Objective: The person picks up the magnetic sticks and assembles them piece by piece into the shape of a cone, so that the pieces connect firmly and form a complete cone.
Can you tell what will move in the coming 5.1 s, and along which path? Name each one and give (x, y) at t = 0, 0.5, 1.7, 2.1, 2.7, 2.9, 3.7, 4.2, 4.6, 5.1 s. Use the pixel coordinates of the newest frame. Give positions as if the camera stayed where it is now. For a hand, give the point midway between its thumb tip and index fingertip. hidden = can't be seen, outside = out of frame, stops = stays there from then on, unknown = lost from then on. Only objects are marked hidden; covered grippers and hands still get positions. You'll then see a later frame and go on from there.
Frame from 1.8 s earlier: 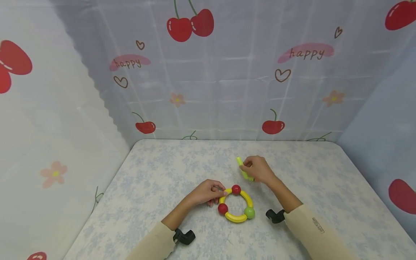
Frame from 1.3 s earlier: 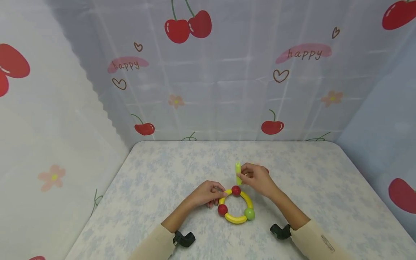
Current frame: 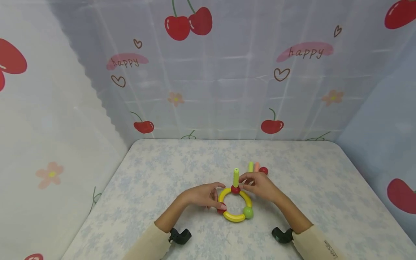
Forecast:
light green magnetic stick: (236, 178) (237, 179) (249, 196) (249, 199) (248, 204) stops
left hand: (227, 197) (226, 200) (228, 189) (232, 187) (236, 186) (230, 187) (226, 191) stops
right hand: (240, 185) (241, 189) (253, 206) (254, 210) (253, 214) (256, 207) (259, 181) (257, 177) (258, 176) (258, 174)

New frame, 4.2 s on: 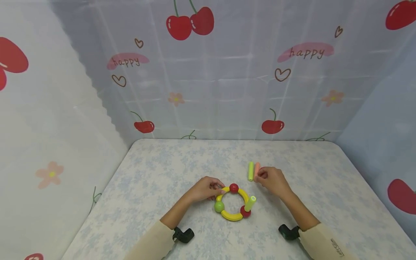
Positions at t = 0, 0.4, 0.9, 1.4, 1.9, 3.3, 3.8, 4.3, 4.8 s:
pink magnetic stick: (257, 171) (257, 171) (257, 172) (257, 172) (256, 171) (248, 169) (240, 172) (237, 178) (236, 178)
right hand: (257, 177) (259, 176) (259, 175) (259, 173) (259, 175) (249, 172) (242, 175) (238, 180) (238, 182)

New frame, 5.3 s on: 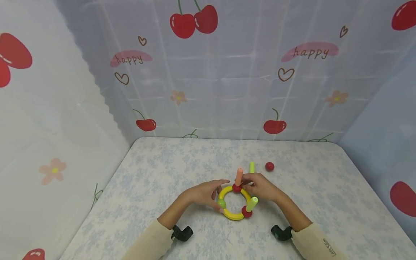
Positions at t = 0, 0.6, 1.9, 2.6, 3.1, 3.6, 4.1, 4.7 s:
light green magnetic stick: (252, 204) (247, 208) (223, 204) stops
pink magnetic stick: (239, 178) (244, 179) (256, 204) (256, 208) stops
left hand: (229, 196) (227, 196) (236, 190) (233, 191) (231, 196) stops
right hand: (241, 187) (246, 188) (257, 207) (257, 196) (255, 171) (253, 172) stops

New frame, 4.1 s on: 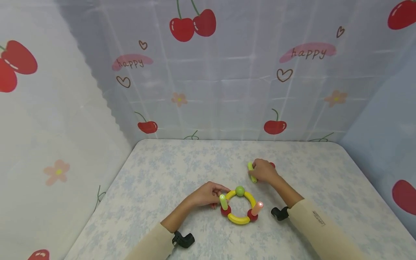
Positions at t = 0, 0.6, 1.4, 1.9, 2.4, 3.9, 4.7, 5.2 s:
light green magnetic stick: (252, 172) (251, 174) (244, 175) (241, 177) stops
red magnetic ball: (272, 165) (272, 165) (272, 165) (272, 165) (272, 165) (270, 167) (261, 173) (255, 167)
right hand: (252, 171) (251, 172) (244, 173) (242, 175) (241, 178) (269, 169) (261, 173) (255, 167)

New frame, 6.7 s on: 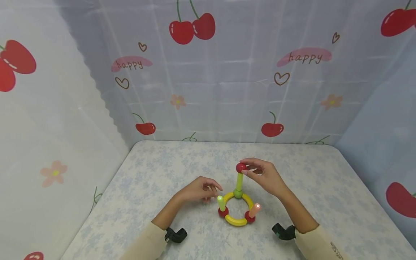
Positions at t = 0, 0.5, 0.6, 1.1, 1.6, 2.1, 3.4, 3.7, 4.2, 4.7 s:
light green magnetic stick: (221, 204) (221, 204) (221, 203) (226, 202) (227, 201) (229, 200) stops
pink magnetic stick: (255, 210) (255, 210) (255, 210) (255, 210) (255, 210) (255, 210) (255, 210) (253, 210) (248, 207) (245, 205)
light green magnetic stick: (239, 181) (239, 182) (239, 183) (238, 184) (237, 188) (237, 192) (238, 194) (238, 194) (239, 196) hidden
red magnetic ball: (241, 168) (241, 169) (241, 170) (238, 174) (236, 181) (234, 185) (235, 187) (235, 187) (238, 188) (240, 190)
left hand: (221, 193) (223, 201) (224, 201) (227, 204) (229, 202) (230, 200) (234, 192) stops
right hand: (243, 168) (242, 168) (242, 169) (240, 174) (238, 181) (237, 185) (257, 201) (255, 206) (248, 205) (244, 202)

